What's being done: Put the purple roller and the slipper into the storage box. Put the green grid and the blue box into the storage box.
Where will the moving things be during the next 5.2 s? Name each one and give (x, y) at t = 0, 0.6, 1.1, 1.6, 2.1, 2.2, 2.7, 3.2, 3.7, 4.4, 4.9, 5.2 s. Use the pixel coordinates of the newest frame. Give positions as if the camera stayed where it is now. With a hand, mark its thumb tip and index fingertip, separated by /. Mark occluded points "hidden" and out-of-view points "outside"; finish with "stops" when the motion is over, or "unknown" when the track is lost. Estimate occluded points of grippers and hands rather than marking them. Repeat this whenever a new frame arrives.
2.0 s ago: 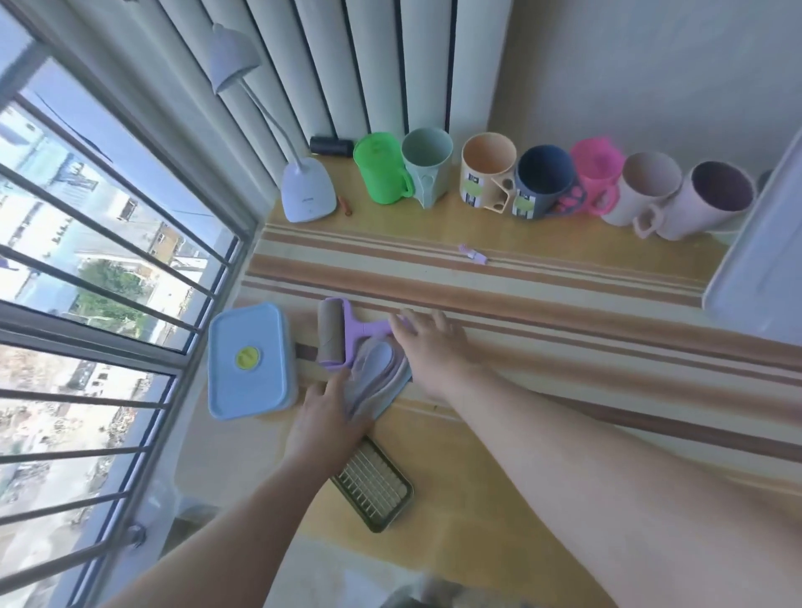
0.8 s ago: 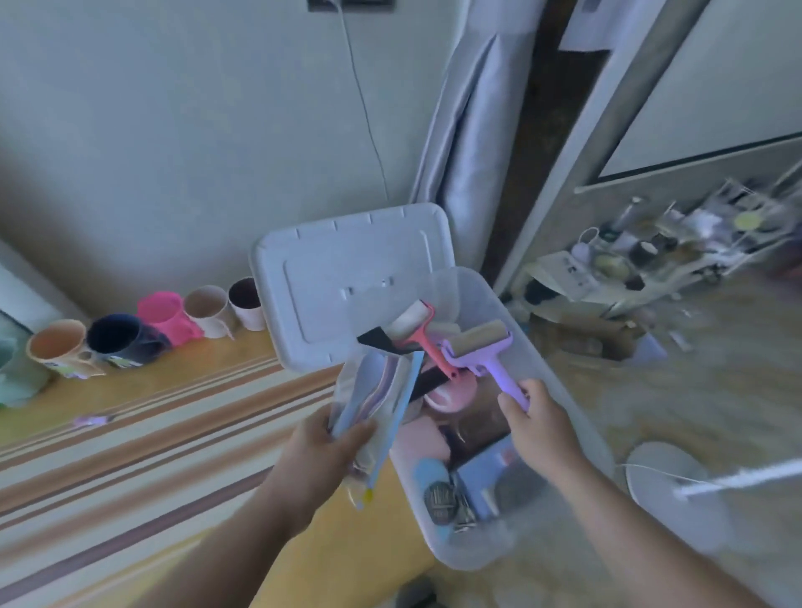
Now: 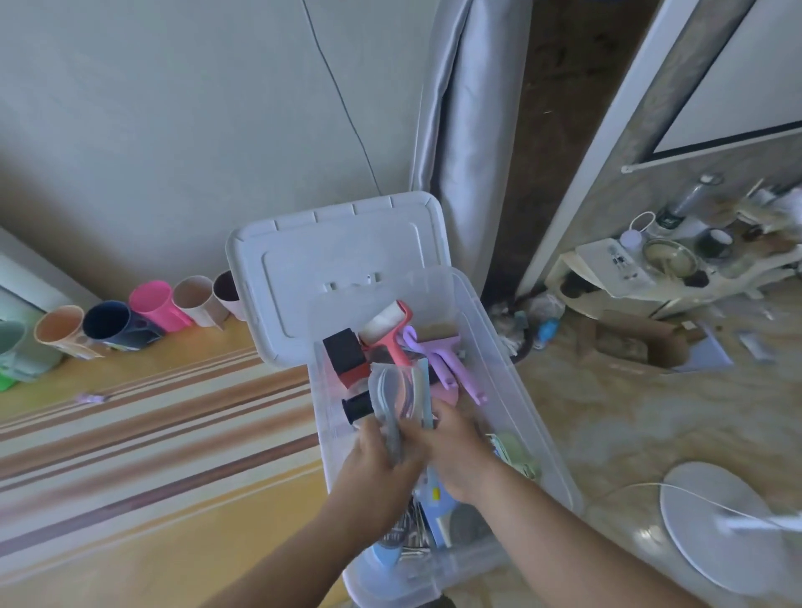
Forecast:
clear pouch with pastel slipper-shaped items: (401, 407) (376, 428) stops
green grid soap dish: outside outside outside outside (43, 592) (108, 569) (141, 548) (204, 516) (318, 394) (446, 452) (445, 445) (445, 442)
blue box with yellow valve: outside outside outside outside outside outside outside (76, 566) (183, 441) (368, 414) (404, 433) (411, 454)
left hand: (415, 449)/(400, 422) (352, 568)/(362, 525) outside/(11, 595) outside outside outside outside (33, 590)/(31, 603) (136, 448)/(146, 396) (331, 421)/(337, 379) (397, 476)/(367, 428) (412, 504)/(372, 453)
right hand: (395, 418)/(398, 411) (379, 439)/(401, 395) (229, 494)/(207, 457) outside/(50, 571) outside/(56, 524) (83, 607)/(103, 519) (109, 587)/(135, 497) (182, 547)/(197, 471) (291, 417)/(289, 391) (443, 434)/(444, 425) (413, 498)/(414, 369) (419, 528)/(409, 398)

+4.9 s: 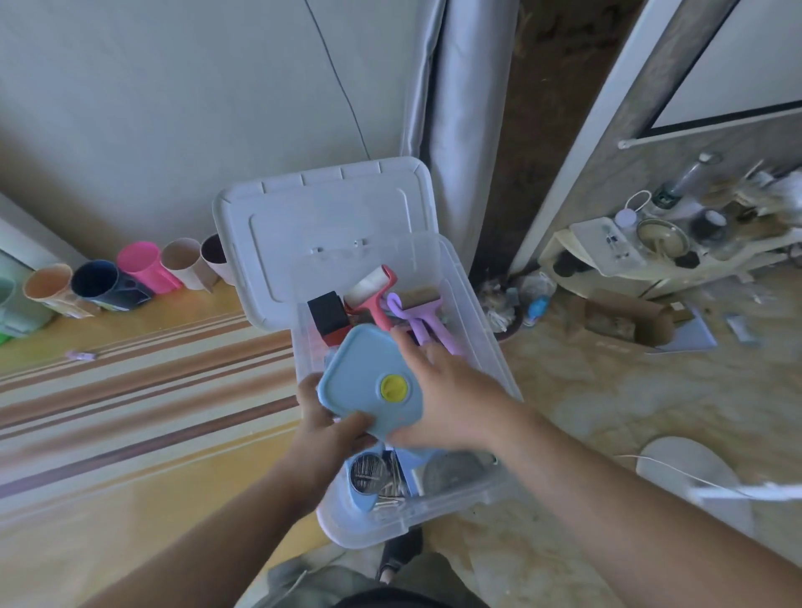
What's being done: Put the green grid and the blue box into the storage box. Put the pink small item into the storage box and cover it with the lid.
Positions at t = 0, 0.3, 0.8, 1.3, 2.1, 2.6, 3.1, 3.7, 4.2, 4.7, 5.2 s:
blue box with yellow valve: (378, 384) (387, 405) (389, 447) (396, 459) stops
small pink clip-like item: (83, 356) (83, 356) (83, 356) (83, 356) (79, 355) (91, 420) (147, 392) (395, 452) (442, 426) (390, 472) hidden
left hand: (369, 422)/(343, 379) (383, 448)/(349, 403) (357, 493)/(352, 436) (270, 443)/(280, 422) (66, 361)/(73, 346) (92, 428)/(82, 424) (138, 402)/(127, 398) (325, 440)/(301, 380) (336, 479)/(299, 402) (302, 403)/(308, 397) (251, 226)/(222, 207)
right hand: (383, 441)/(391, 324) (390, 471)/(385, 351) (411, 507)/(372, 396) (367, 452)/(371, 391) (118, 376)/(117, 356) (95, 417)/(108, 417) (154, 407)/(161, 403) (392, 453)/(405, 452) (439, 424)/(443, 423) (392, 430)/(395, 417) (415, 192)/(429, 184)

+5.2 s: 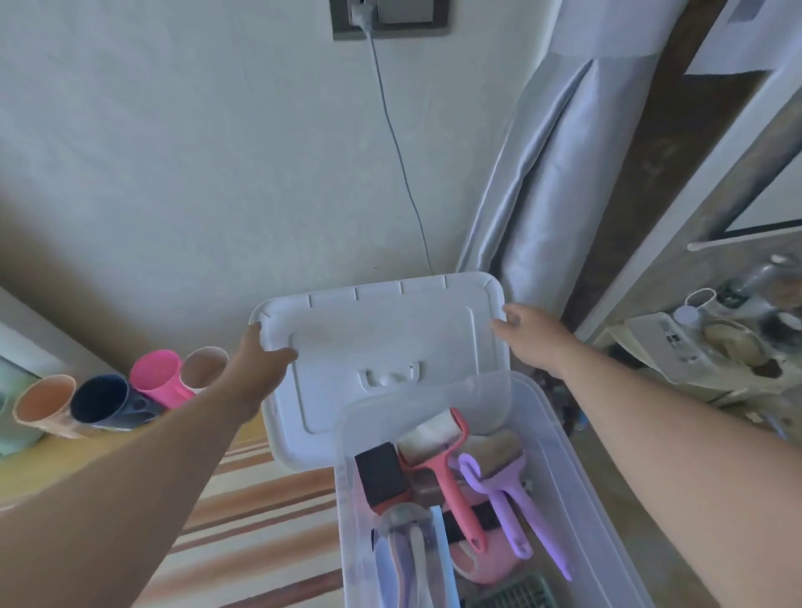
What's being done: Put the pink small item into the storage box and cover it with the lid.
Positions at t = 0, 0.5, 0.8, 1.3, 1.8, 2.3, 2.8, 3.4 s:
white storage box lid: (385, 367) (379, 365) (383, 348) (527, 574) (535, 543) (472, 569) (483, 577) (460, 528)
clear plastic storage box: (476, 514) (476, 514) (476, 514) (476, 514) (476, 514) (492, 579) outside (482, 594)
left hand: (293, 353)/(261, 325) (261, 330)/(270, 345) (164, 334)/(195, 338) (299, 499)/(356, 396) (381, 487)/(411, 499) outside outside outside
right hand: (493, 319)/(505, 305) (481, 319)/(478, 304) (615, 297)/(583, 310) outside (724, 550)/(721, 569) (592, 541)/(602, 557) (619, 578)/(604, 555) (595, 546)/(586, 522)

